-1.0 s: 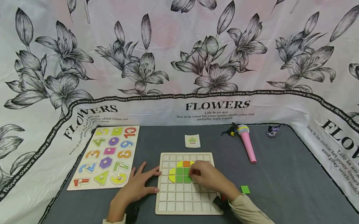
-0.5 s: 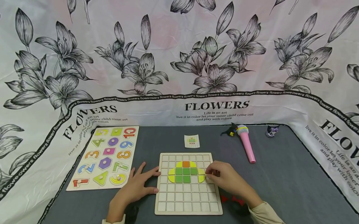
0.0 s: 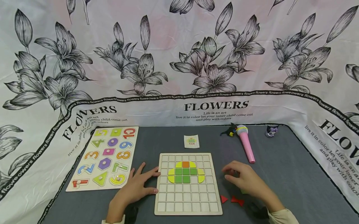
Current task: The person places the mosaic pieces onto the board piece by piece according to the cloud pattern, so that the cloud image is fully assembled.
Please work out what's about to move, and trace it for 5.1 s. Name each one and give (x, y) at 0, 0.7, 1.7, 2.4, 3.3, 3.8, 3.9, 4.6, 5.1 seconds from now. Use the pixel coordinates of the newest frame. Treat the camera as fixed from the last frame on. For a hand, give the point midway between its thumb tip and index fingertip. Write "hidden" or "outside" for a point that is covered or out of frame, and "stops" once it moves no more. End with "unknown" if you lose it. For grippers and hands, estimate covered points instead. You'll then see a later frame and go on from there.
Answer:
green square tile: hidden (244, 189) (236, 187) (210, 182) (194, 178) stops
right hand: (225, 174) (241, 185) (236, 184) (213, 178) (197, 176) (196, 176) (196, 177) (208, 179) (221, 190)

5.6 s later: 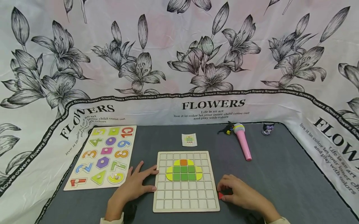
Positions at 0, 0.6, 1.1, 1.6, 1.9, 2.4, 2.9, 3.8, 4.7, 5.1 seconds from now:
red triangle tile: (220, 195) (217, 192) (202, 184) (188, 183) (180, 185) (177, 187) stops
right hand: (221, 195) (220, 188) (205, 181) (191, 181) (185, 182) (179, 183) (180, 183) (188, 183) (215, 181) (225, 185)

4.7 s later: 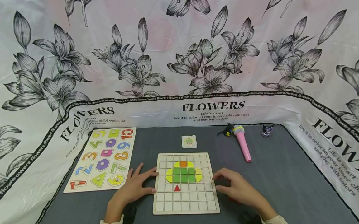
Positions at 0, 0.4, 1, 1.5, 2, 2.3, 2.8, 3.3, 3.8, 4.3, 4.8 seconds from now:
red triangle tile: (231, 198) (231, 198) (231, 198) (229, 197) (216, 189) (206, 186) (192, 185) (184, 188) stops
right hand: (215, 182) (225, 187) (231, 195) (231, 193) (219, 185) (209, 182) (195, 182) (187, 185) (188, 185) (195, 182) (211, 178)

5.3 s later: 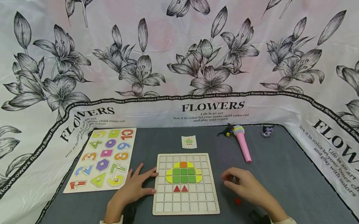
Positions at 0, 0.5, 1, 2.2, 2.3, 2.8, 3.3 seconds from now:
red triangle tile: (238, 202) (238, 202) (237, 200) (219, 194) (216, 193) (200, 188) (192, 189)
right hand: (224, 180) (235, 190) (237, 200) (220, 192) (217, 190) (203, 186) (195, 187)

